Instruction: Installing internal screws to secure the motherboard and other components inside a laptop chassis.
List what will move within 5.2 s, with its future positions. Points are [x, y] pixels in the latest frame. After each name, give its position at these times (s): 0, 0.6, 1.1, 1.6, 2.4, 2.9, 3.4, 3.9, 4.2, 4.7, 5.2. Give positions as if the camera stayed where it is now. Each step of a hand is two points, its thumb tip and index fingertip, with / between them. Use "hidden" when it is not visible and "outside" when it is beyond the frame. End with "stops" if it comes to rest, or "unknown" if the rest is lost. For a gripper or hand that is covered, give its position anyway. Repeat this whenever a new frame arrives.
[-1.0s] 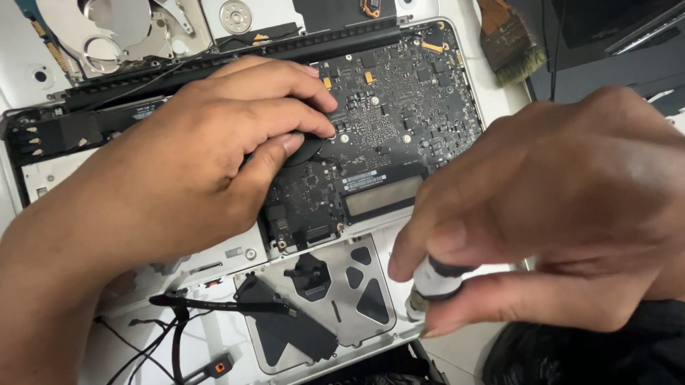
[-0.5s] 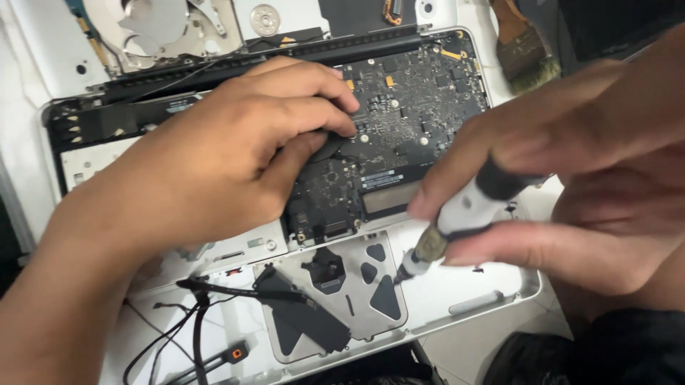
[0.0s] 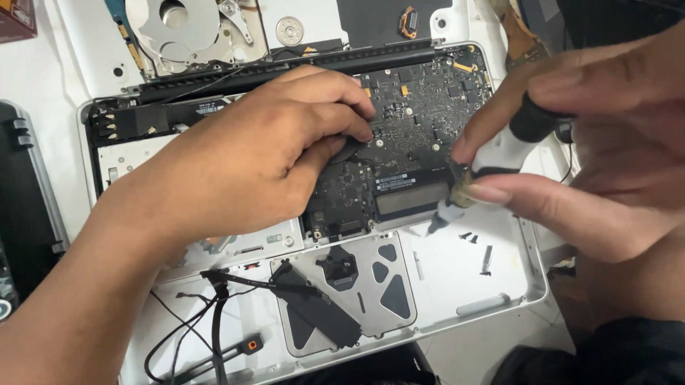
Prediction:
precision screwdriver with taped black-and-white handle: [484, 171] [534, 146] hidden hidden [629, 223] [605, 258] [600, 252] [600, 250] [604, 258] [585, 252] [596, 278]
left hand: [338, 140]/[367, 145] [342, 143]/[370, 142] [341, 142]/[370, 146] [343, 149]/[373, 139] [346, 149]/[368, 138] [349, 156]/[373, 138] [350, 157]/[372, 138] [352, 158]/[373, 139] stops
right hand: [471, 182]/[545, 79] [487, 150]/[589, 42] unknown

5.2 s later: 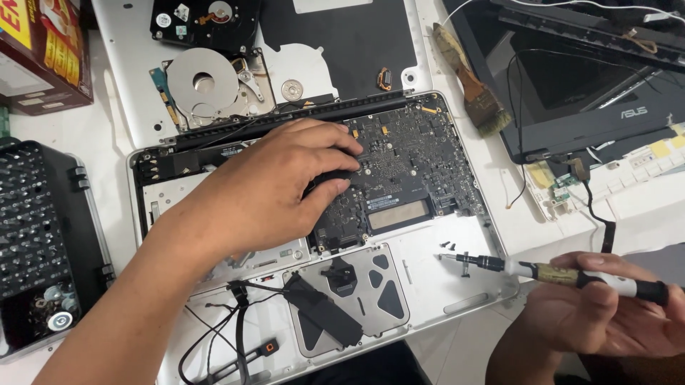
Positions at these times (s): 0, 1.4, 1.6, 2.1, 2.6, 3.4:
precision screwdriver with taped black-and-white handle: [559, 275] [510, 145] [513, 143] [489, 137] [469, 89] [473, 109]
tiny screw: [439, 257] [368, 181] [365, 181] [366, 175] hidden hidden
left hand: [345, 185]/[360, 168] [370, 196]/[374, 189] [371, 195]/[370, 188] [360, 188]/[363, 185] [354, 161]/[344, 166] [360, 165]/[339, 174]
right hand: [613, 287]/[670, 299] [556, 128]/[647, 112] [555, 128]/[648, 115] [521, 120]/[619, 102] [505, 62]/[590, 21] [508, 90]/[591, 44]

